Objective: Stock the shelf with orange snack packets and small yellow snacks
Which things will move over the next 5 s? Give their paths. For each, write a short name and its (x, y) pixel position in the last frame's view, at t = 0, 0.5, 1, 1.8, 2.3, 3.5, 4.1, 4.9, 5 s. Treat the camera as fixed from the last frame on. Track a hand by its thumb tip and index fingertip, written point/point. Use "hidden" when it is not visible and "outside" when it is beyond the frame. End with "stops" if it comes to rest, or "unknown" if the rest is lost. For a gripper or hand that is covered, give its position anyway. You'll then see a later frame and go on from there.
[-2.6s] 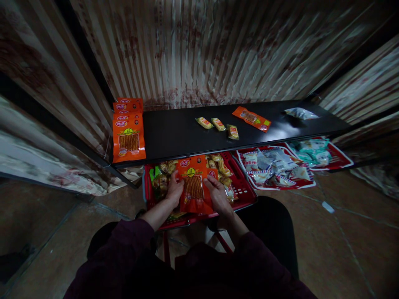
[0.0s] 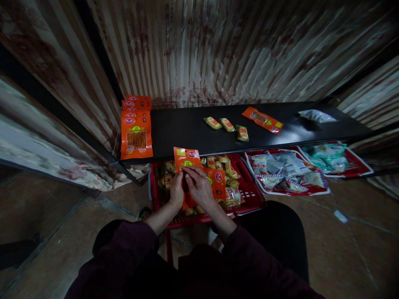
orange snack packet: (188, 175) (185, 173) (181, 168) (176, 162) (178, 159) (179, 157) (181, 156) (189, 157) (189, 157)
right hand: (188, 175)/(181, 169) (190, 175)/(181, 167) (197, 173)/(190, 166) (192, 171)/(194, 163) (197, 167)/(194, 161) (191, 171)/(185, 158) (184, 172)/(184, 157) (191, 170)/(188, 160) (192, 169)/(188, 162)

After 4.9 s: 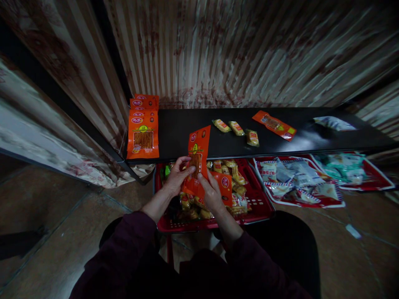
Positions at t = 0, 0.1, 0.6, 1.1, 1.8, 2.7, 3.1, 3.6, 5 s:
orange snack packet: (197, 161) (198, 161) (198, 161) (196, 157) (184, 148) (171, 140) (158, 135) (147, 133) (144, 134)
left hand: (196, 169)/(190, 161) (195, 168)/(190, 160) (193, 166)/(188, 158) (187, 161)/(180, 150) (175, 152)/(169, 143) (162, 142)/(156, 135) (149, 139)/(144, 131) (141, 138)/(138, 130) (142, 136)/(139, 130)
right hand: (199, 174)/(196, 164) (200, 174)/(196, 166) (204, 170)/(197, 166) (203, 166)/(200, 161) (191, 156)/(188, 154) (178, 145)/(175, 144) (164, 139)/(162, 140) (154, 136)/(153, 138) (157, 131)/(161, 127)

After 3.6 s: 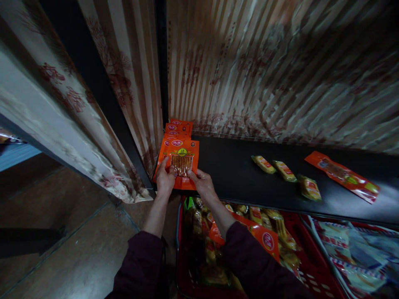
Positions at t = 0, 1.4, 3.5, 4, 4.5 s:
left hand: (172, 167)/(170, 157) (174, 164)/(171, 157) (180, 141)/(173, 134) (178, 137)/(173, 133) (179, 136)/(174, 131)
right hand: (188, 170)/(184, 169) (189, 162)/(192, 156) (191, 140)/(191, 136) unknown

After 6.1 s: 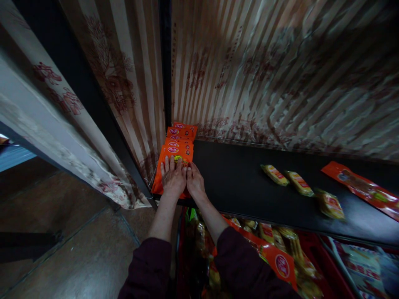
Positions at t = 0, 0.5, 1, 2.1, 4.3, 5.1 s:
orange snack packet: (257, 254) (257, 254) (257, 254) (257, 254) outside (261, 282)
left hand: (184, 168)/(179, 159) (179, 169)/(177, 160) (179, 170)/(177, 161) (235, 227)/(241, 225) (240, 285)/(240, 277) (242, 281)/(241, 264)
right hand: (188, 168)/(187, 162) (187, 171)/(188, 163) (185, 173)/(187, 163) (231, 244)/(224, 229) (248, 264)/(240, 248) (286, 272)/(320, 274)

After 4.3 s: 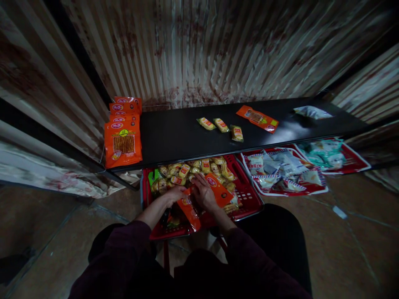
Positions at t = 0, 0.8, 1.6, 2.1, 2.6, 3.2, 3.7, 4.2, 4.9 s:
orange snack packet: (204, 199) (198, 191) (195, 169) (189, 168) (183, 171) (181, 171) (180, 174) (176, 174) (170, 175)
left hand: (189, 199)/(189, 196) (186, 195)/(187, 187) (181, 183)/(181, 173) (180, 175)/(177, 170) (168, 164)/(175, 168) (167, 167)/(164, 164) (168, 171)/(170, 166) (171, 173)/(173, 166) (162, 173)/(169, 171)
right hand: (195, 187)/(190, 181) (211, 179)/(229, 172) (200, 175)/(207, 165) (193, 177)/(193, 173) (194, 174)/(193, 182) (193, 175)/(190, 180) (188, 179)/(189, 190) (178, 182)/(171, 178) (169, 180)/(165, 171)

